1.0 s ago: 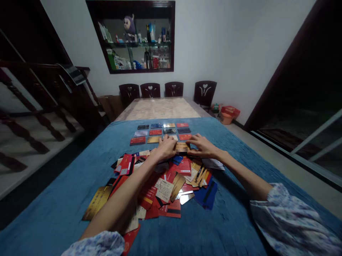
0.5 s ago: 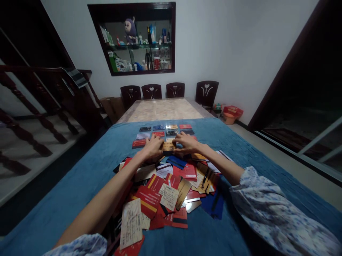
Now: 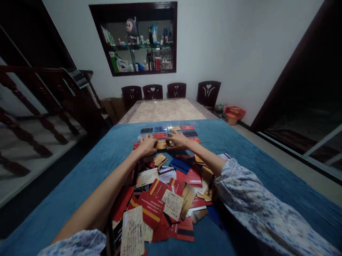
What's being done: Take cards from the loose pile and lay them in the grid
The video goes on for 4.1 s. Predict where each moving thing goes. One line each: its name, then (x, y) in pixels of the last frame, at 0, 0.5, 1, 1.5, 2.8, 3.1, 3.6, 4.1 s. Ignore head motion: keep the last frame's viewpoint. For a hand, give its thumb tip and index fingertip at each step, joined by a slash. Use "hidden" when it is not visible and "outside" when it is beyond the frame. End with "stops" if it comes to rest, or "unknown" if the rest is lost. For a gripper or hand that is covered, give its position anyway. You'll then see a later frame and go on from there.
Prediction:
left hand: (154, 151)/(157, 147) (151, 150)/(154, 147) (151, 149)/(154, 147) (150, 149)/(155, 146) (164, 158)/(170, 154) (164, 164)/(176, 157) (165, 165)/(178, 163) (166, 166)/(176, 164)
right hand: (168, 149)/(167, 144) (165, 148)/(165, 144) (167, 149)/(166, 146) (167, 148)/(165, 146) (188, 156)/(185, 152) (187, 167)/(186, 158) (184, 175)/(185, 165) (185, 171)/(187, 167)

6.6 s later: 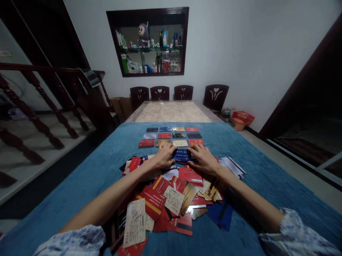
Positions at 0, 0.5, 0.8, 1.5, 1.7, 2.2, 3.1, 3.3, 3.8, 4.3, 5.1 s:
blue card: (182, 155) (178, 153) (175, 147) (166, 133) (166, 130) stops
left hand: (174, 161)/(178, 151) (170, 160)/(175, 151) (167, 153)/(171, 146) (162, 138)/(164, 134) (161, 136)/(163, 132) (161, 132)/(163, 129) (162, 133)/(162, 132) (161, 133)/(162, 132) (161, 133)/(163, 128) (160, 132)/(165, 127) (175, 138)/(176, 141)
right hand: (188, 161)/(186, 150) (186, 160)/(183, 151) (182, 154)/(181, 147) (173, 139)/(173, 134) (173, 136)/(172, 132) (171, 132)/(170, 129) (173, 132)/(171, 131) (172, 132)/(171, 131) (172, 132)/(171, 129) (174, 129)/(173, 128) (189, 136)/(189, 138)

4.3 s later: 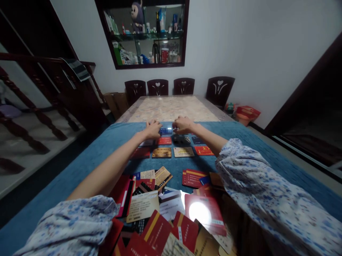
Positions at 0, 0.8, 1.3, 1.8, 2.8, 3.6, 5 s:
orange-yellow card: (223, 181) (223, 181) (223, 181) (223, 181) (218, 178) (213, 171) (209, 163)
left hand: (157, 136)/(163, 129) (177, 146)/(178, 149) (198, 165)/(199, 168) (216, 181)/(214, 183) (213, 181)/(208, 186) (202, 173)/(202, 179) (198, 167)/(201, 159)
right hand: (175, 131)/(174, 129) (196, 143)/(195, 146) (217, 160)/(217, 163) (226, 180)/(223, 175) (222, 185)/(220, 178) (220, 174)/(216, 175) (219, 167)/(213, 155)

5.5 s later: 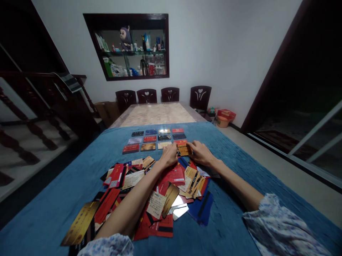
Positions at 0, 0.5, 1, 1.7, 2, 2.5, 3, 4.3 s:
orange-yellow card: (183, 151) (183, 150) (181, 151) (174, 142) (170, 138) (166, 132) stops
left hand: (175, 154)/(177, 149) (177, 156)/(177, 150) (175, 157)/(176, 152) (168, 148)/(168, 144) (165, 143)/(165, 140) (161, 137)/(161, 134) (161, 134)/(161, 132) (159, 135)/(160, 135)
right hand: (190, 153)/(186, 145) (189, 155)/(187, 148) (187, 156)/(185, 149) (179, 147)/(180, 144) (176, 142)/(176, 138) (171, 136)/(171, 133) (170, 134)/(170, 131) (170, 133)/(169, 133)

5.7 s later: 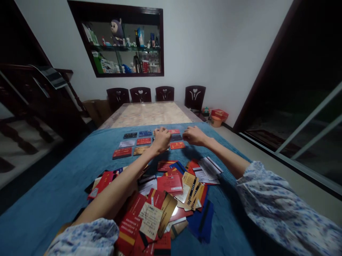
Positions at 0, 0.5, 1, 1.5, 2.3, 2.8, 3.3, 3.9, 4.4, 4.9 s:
pale lavender card: (211, 165) (211, 165) (210, 164) (209, 164) (207, 163) (207, 162) (203, 160) (196, 153) (194, 152) (194, 152)
left hand: (168, 139)/(171, 140) (187, 157)/(191, 157) (211, 174)/(212, 172) (207, 172)/(204, 172) (211, 172)/(203, 165) (208, 168)/(202, 167) (196, 161)/(195, 166) (187, 153)/(191, 154) (185, 153)/(188, 150) (185, 157)/(187, 151)
right hand: (185, 139)/(185, 141) (203, 151)/(202, 154) (209, 157)/(204, 158) (210, 159)/(202, 158) (211, 161)/(199, 158) (211, 161)/(200, 158) (205, 156)/(200, 157) (204, 152)/(199, 149) (202, 155)/(196, 146) (201, 155)/(195, 146)

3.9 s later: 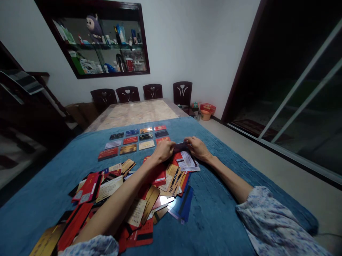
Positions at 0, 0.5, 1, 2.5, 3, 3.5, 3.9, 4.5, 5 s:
pale lavender card: (180, 146) (178, 146) (178, 145) (176, 147) (165, 149) (144, 150) (127, 147) (113, 144) (112, 146)
left hand: (172, 147)/(176, 148) (170, 147)/(173, 144) (171, 151)/(173, 146) (169, 154)/(171, 146) (159, 156)/(160, 150) (138, 158)/(139, 150) (120, 155)/(123, 147) (107, 151)/(110, 145) (106, 151)/(109, 149)
right hand: (188, 145)/(183, 142) (187, 148)/(180, 140) (186, 148)/(180, 140) (182, 152)/(179, 144) (173, 154)/(169, 146) (153, 155)/(152, 149) (136, 152)/(136, 146) (123, 148)/(124, 143) (121, 149)/(122, 145)

